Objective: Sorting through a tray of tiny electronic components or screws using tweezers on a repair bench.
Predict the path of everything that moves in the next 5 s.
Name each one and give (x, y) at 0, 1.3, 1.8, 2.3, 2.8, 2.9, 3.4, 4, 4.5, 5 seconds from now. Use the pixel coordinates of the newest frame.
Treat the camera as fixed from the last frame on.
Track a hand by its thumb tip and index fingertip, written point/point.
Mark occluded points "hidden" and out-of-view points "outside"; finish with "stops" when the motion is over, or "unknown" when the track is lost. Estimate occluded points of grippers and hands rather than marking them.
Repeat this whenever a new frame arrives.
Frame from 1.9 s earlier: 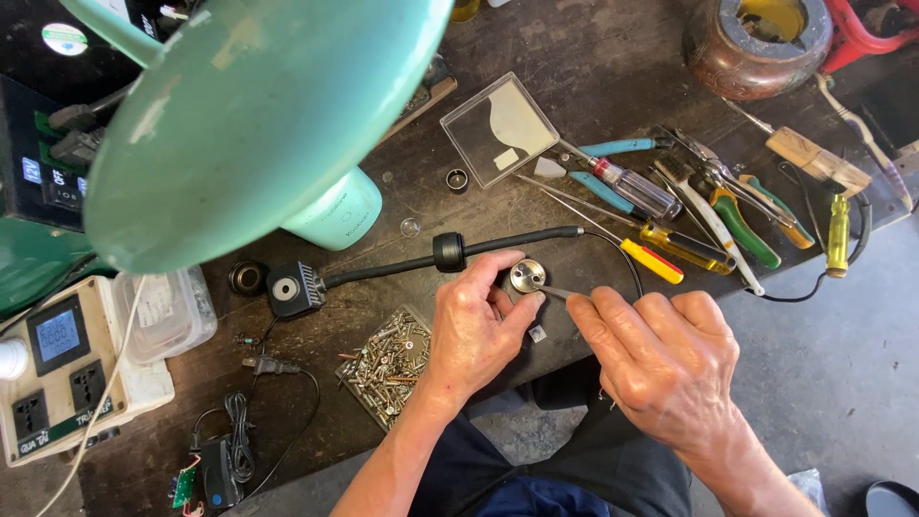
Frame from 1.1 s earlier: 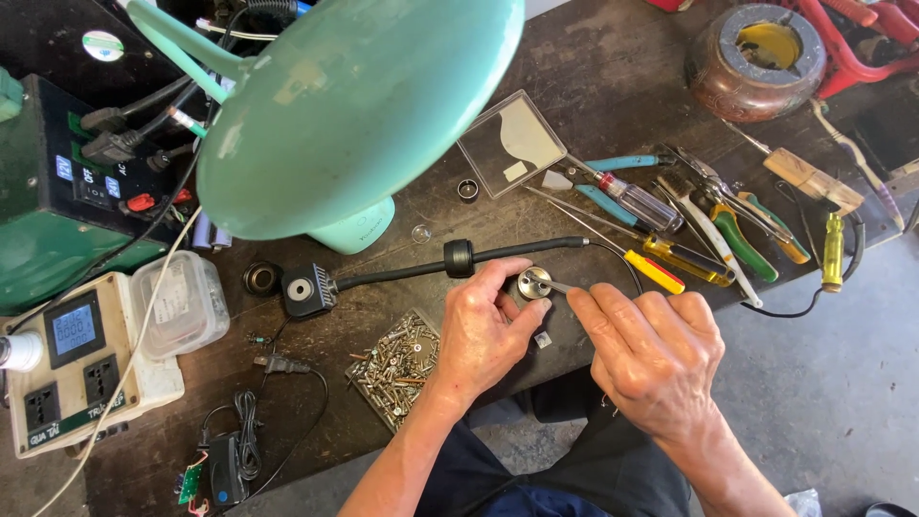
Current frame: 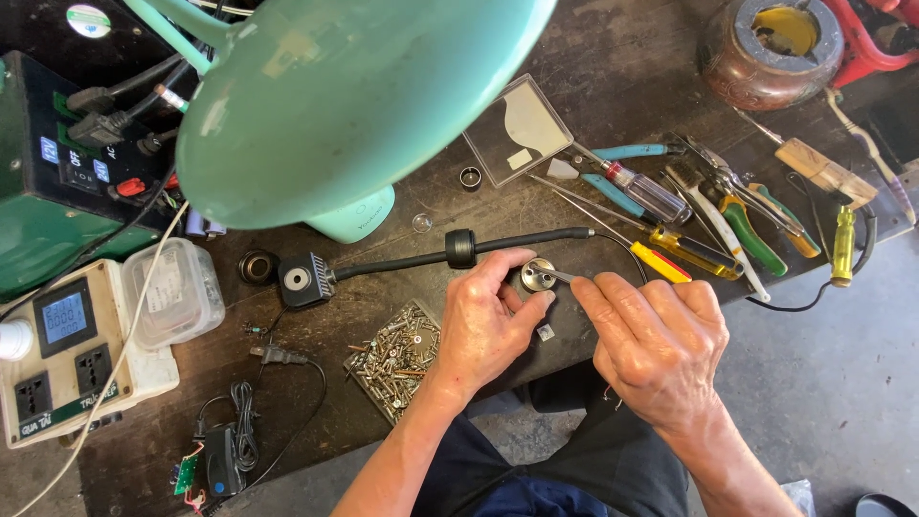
metal tweezers: (569, 279) (561, 277) (463, 359) (452, 356) (471, 369) (472, 370) (502, 374) (528, 414) (524, 408) (562, 406)
left hand: (545, 294)/(538, 260) (541, 294)/(534, 257) (350, 325)/(361, 307) (397, 368)/(401, 331) (393, 373)/(397, 332) (392, 380)/(399, 342) (408, 382)/(411, 347) (387, 371)/(386, 338) (432, 368)/(389, 316) (440, 383)/(403, 308)
right hand: (632, 295)/(578, 281) (632, 302)/(573, 283) (524, 385)/(481, 359) (501, 380)/(464, 355) (492, 381)/(490, 369) (495, 385)/(494, 372) (517, 392)/(522, 394) (528, 443)/(524, 424) (524, 421)/(518, 406) (567, 421)/(561, 404)

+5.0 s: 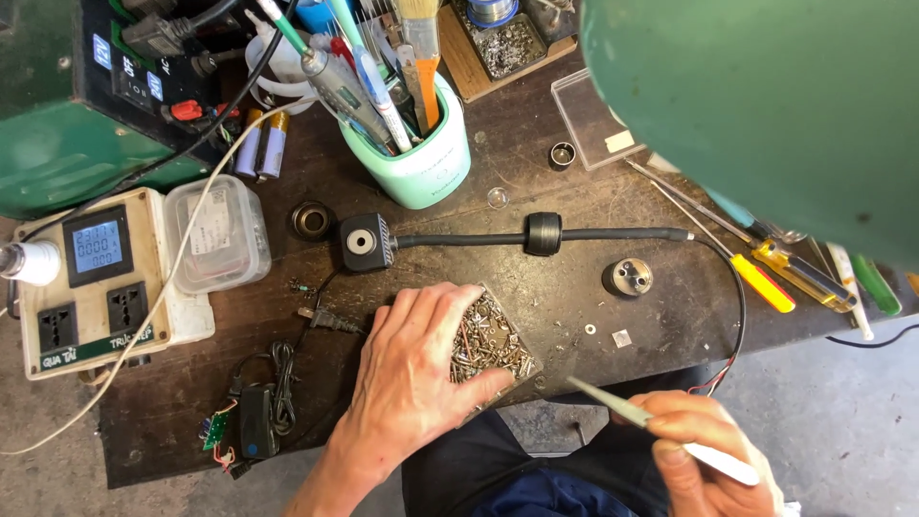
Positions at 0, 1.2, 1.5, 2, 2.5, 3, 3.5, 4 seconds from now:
metal tweezers: (655, 425) (707, 422) (724, 417) (705, 404) (715, 405) (743, 430) (738, 432) (741, 340)
left hand: (506, 376)/(477, 290) (617, 346)/(615, 344) (628, 370)/(615, 346) (628, 375)/(607, 351) (631, 383)/(599, 378) (660, 387)/(645, 382) (657, 380)/(641, 366) (657, 320)/(664, 252)
right hand: (661, 444)/(652, 423) (679, 417)/(695, 410) (722, 436)/(745, 417) (691, 412)/(711, 400) (703, 407)/(704, 397) (718, 439)/(748, 433) (710, 434)/(751, 438) (724, 336)/(743, 337)

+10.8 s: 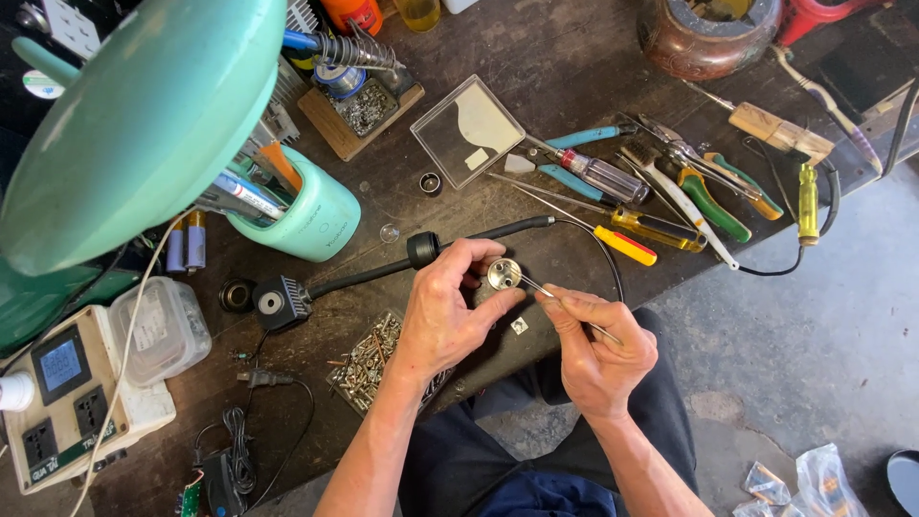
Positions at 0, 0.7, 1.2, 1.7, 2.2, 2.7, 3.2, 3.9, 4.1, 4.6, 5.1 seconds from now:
metal tweezers: (566, 307) (577, 319) (582, 319) (588, 324) stops
left hand: (518, 294)/(508, 253) (504, 294)/(505, 248) (390, 340)/(393, 314) (342, 387)/(341, 371) (388, 388)/(389, 371) (378, 383)/(382, 360) (391, 386)/(399, 356) (401, 357)/(369, 324) (395, 359)/(368, 320) (386, 356)/(367, 322) (388, 367)/(369, 323)
right hand: (548, 300)/(563, 311) (573, 322)/(589, 332) (563, 305)/(575, 313) (575, 311)/(586, 323) (585, 319)/(599, 327) stops

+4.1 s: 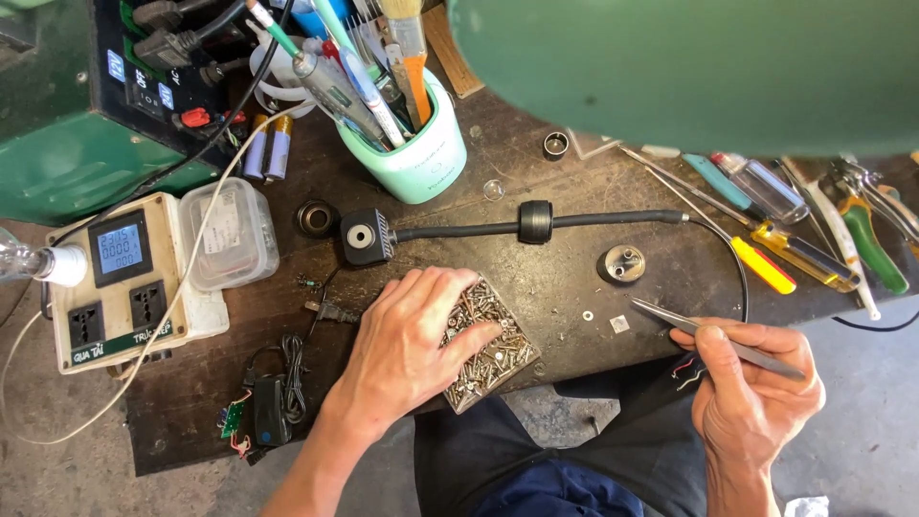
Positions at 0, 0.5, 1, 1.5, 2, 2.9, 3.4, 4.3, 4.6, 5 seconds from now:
metal tweezers: (715, 339) (719, 341) (715, 342) (607, 398) (566, 378) (546, 384) (535, 392) (556, 393) (554, 394) (545, 385)
left hand: (495, 328)/(472, 279) (485, 322)/(473, 281) (483, 334)/(474, 283) (469, 371)/(473, 292) (465, 336)/(465, 301) (461, 339)/(466, 292) (447, 350)/(454, 301) (448, 353)/(452, 301) stops
right hand: (709, 326)/(729, 336) (711, 328)/(725, 337) (710, 331)/(725, 339) (582, 395)/(595, 391) (527, 371)/(541, 374) (518, 379)/(538, 385) (500, 390)/(510, 390) (520, 385)/(527, 388) stops

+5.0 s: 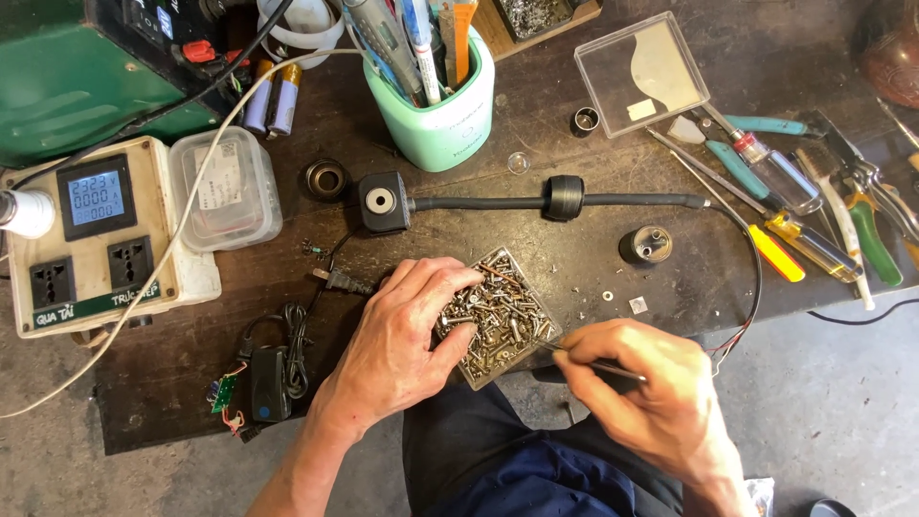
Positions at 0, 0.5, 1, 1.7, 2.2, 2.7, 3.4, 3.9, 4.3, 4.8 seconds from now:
metal tweezers: (586, 359) (578, 355) (575, 373) (560, 371) (590, 346) (590, 347) (609, 360) (624, 377) (680, 398) (711, 397)
left hand: (472, 324)/(478, 275) (471, 326)/(476, 277) (470, 327)/(475, 277) (464, 332)/(478, 306) (492, 348)/(492, 324) (511, 355)/(509, 346) (507, 349)/(508, 337) (513, 348)/(507, 338) (518, 336)/(519, 327) (522, 334)/(521, 324)
right hand: (559, 363)/(572, 365) (539, 355)/(548, 354) (545, 376)/(555, 375) (527, 375)/(545, 375) (576, 346)/(598, 345) (583, 341)/(603, 345) (597, 357)/(619, 358) (613, 380)/(637, 379) (665, 400)/(690, 402) (696, 396)/(720, 403)

